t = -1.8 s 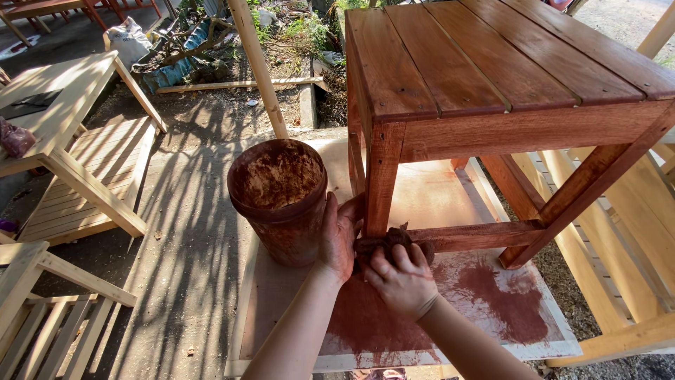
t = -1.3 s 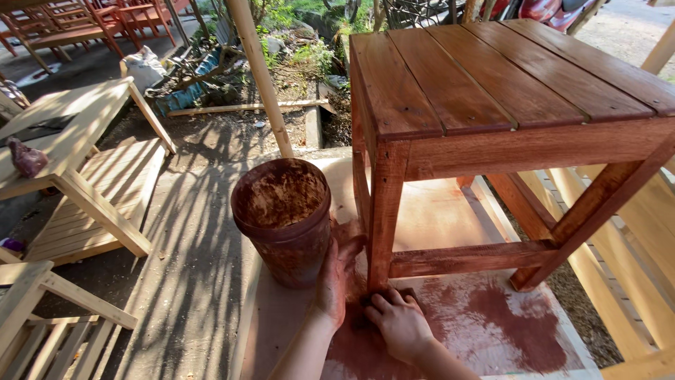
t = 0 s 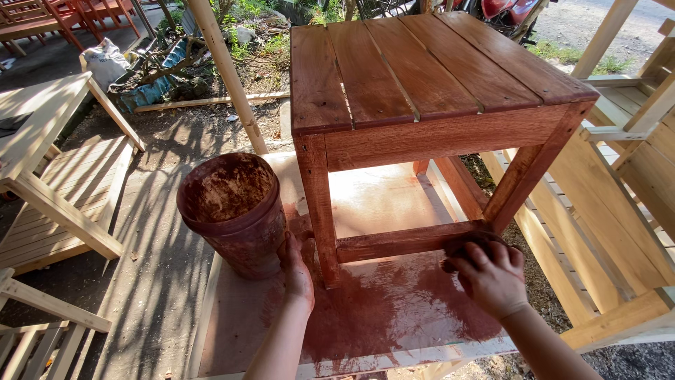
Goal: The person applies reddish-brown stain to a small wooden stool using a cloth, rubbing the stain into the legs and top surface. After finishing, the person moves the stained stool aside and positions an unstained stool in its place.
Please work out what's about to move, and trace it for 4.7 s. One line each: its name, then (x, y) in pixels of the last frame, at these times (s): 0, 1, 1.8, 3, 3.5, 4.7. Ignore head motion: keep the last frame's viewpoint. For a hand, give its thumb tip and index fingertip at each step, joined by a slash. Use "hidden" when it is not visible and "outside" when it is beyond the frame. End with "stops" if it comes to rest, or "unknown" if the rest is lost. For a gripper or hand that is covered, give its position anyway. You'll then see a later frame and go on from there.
stain-soaked brown cloth: (468, 246) (367, 271) (403, 267) (365, 253) (425, 206) (411, 234)
red-brown stained wooden stool: (427, 129) (439, 137) (437, 140) (435, 141) (432, 138) (429, 143)
left hand: (290, 237)/(285, 233) (296, 244)/(317, 237) (294, 245)/(315, 236) (304, 241)/(328, 235) (338, 267)/(310, 243) (335, 256)/(303, 236)
right hand: (460, 276)/(447, 256) (357, 275)/(371, 265) (399, 258)/(423, 259) (351, 255)/(356, 242) (423, 176)/(424, 170) (384, 236)/(399, 244)

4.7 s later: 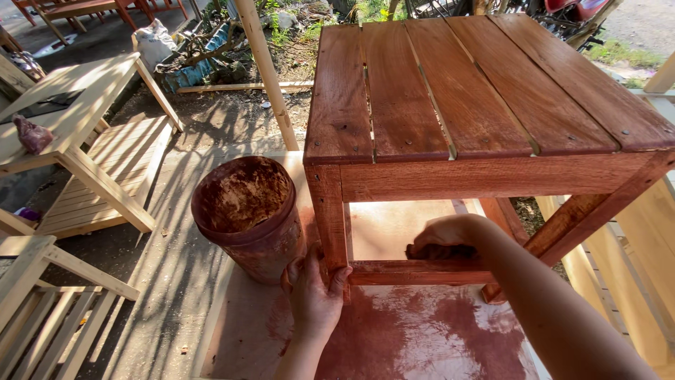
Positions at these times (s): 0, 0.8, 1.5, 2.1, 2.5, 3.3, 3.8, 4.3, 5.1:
stain-soaked brown cloth: (438, 252) (458, 256) (377, 255) (462, 255) (478, 244) (492, 246) (410, 278) (538, 279) (340, 286)
red-brown stained wooden stool: (469, 158) (467, 160) (474, 165) (472, 164) (477, 165) (478, 168) (474, 168) stops
left hand: (352, 269)/(322, 243) (358, 271)/(334, 254) (361, 272)/(336, 252) (356, 268)/(334, 250) (361, 265)/(338, 247) (345, 281)/(345, 242) (347, 279)/(348, 245) (351, 287)/(347, 247) (333, 258)/(352, 245)
right hand: (408, 251)/(423, 261) (431, 253)/(436, 261) (352, 244)/(340, 246) (454, 254)/(472, 252) (453, 226)/(470, 236) (475, 251)/(495, 246) (412, 274)/(413, 267) (564, 266)/(586, 272) (337, 280)/(342, 267)

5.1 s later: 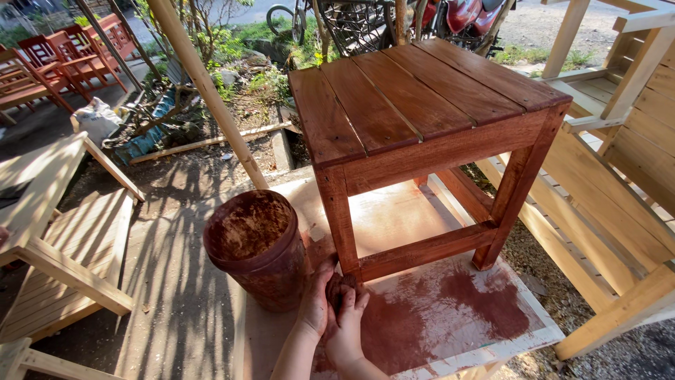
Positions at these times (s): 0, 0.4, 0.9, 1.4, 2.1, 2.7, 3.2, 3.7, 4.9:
stain-soaked brown cloth: (342, 291) (354, 309) (393, 281) (332, 275) (262, 195) (334, 252) (428, 191) (347, 188) (338, 185)
left hand: (329, 268)/(343, 254) (319, 266)/(327, 260) (365, 272)/(344, 254) (341, 273)/(337, 247) (281, 200)/(267, 193) (319, 242)/(330, 222) (312, 194)/(308, 191) (285, 192)/(316, 189) (273, 194)/(311, 181)
right hand: (338, 286)/(339, 274) (367, 285)/(353, 280) (428, 247)/(391, 243) (374, 256)/(350, 241) (407, 239)/(375, 250) (343, 269)/(340, 237) (439, 183)/(462, 148) (354, 216)/(332, 208) (302, 224)/(296, 203)

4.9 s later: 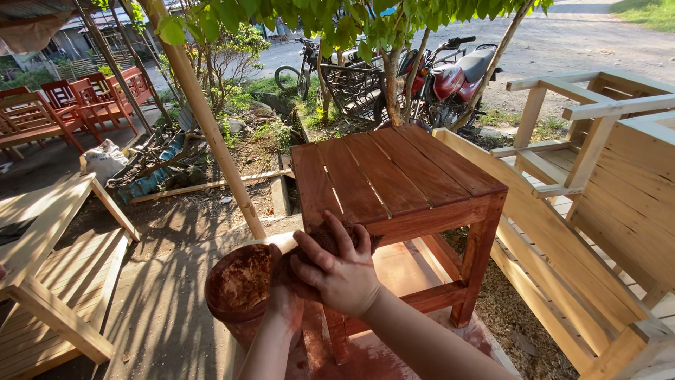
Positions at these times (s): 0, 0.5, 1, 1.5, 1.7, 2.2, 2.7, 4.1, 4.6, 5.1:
stain-soaked brown cloth: (329, 248) (392, 227) (498, 219) (480, 202) (407, 225) (365, 268) (500, 207) (354, 282) (364, 319) (362, 335)
left hand: (272, 249)/(306, 238) (271, 250)/(302, 248) (273, 248)/(311, 244) (283, 244)/(320, 241) (281, 249)/(316, 243) (268, 253)/(310, 247) (273, 254)/(307, 250) (272, 269)/(318, 261) (273, 295)/(307, 282) (270, 302)/(304, 290)
right hand: (296, 281)/(293, 263) (364, 257)/(365, 252) (487, 215)/(506, 206) (479, 193)/(495, 196) (393, 218)/(407, 211) (358, 266)/(361, 247) (501, 197)/(514, 195) (327, 291)/(328, 276) (340, 357)/(331, 343) (347, 379)/(343, 368)

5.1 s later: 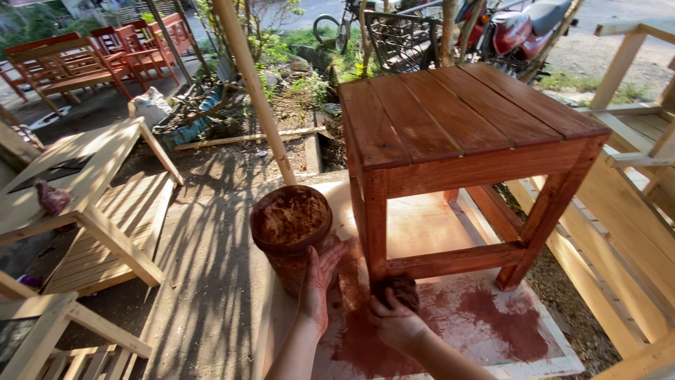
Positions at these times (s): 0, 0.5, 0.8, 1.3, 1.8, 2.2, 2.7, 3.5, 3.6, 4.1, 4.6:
stain-soaked brown cloth: (395, 292) (365, 303) (424, 286) (470, 268) (520, 260) (516, 229) (515, 266) (472, 333) (469, 327) (487, 322) (481, 305)
red-brown stained wooden stool: (464, 169) (464, 169) (464, 169) (464, 169) (464, 169) (444, 168) (431, 173) (431, 187) (437, 186) (450, 175) (450, 175)
left hand: (309, 248)/(342, 241) (336, 260)/(340, 255) (395, 266)/(387, 252) (494, 275)/(463, 248) (484, 262)/(427, 232) (371, 246)/(319, 230) (349, 235)/(301, 208) (322, 227)/(294, 191) (330, 235)/(303, 197) (473, 329)/(460, 306) (486, 290)/(472, 285)
right hand: (378, 331)/(374, 321) (375, 281)/(375, 268) (452, 259)/(443, 257) (518, 256)/(482, 242) (534, 247)/(519, 232) (528, 220)/(498, 193) (537, 260)/(495, 222) (483, 343)/(434, 276) (487, 335)/(438, 271) (491, 303)/(479, 278) (527, 279)/(500, 278)

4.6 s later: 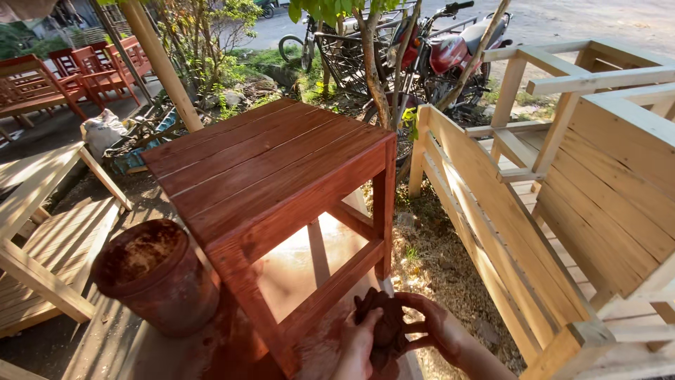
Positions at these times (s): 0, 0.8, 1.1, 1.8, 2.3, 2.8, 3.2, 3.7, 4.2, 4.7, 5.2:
stain-soaked brown cloth: (380, 323) (383, 300) (392, 319) (387, 302) (365, 328) (245, 345) (188, 315) (182, 257) hidden hidden hidden
left hand: (381, 308)/(376, 303) (373, 279)/(351, 271) (378, 304)/(357, 306) (373, 282)/(361, 285) (368, 317)/(370, 297) (236, 315)/(246, 301) (170, 287)/(167, 260) (166, 226)/(175, 215) (170, 221)/(170, 216) (189, 151)/(187, 146) (228, 118)/(242, 129)
right hand: (415, 295)/(398, 295) (388, 254)/(379, 251) (398, 250)/(381, 248) (395, 248)/(380, 248) (405, 261)/(387, 261) (275, 333)/(270, 297) (190, 314)/(208, 275) (183, 229)/(180, 222) (215, 239)/(210, 222) (351, 156)/(339, 144) (460, 182)/(465, 186)

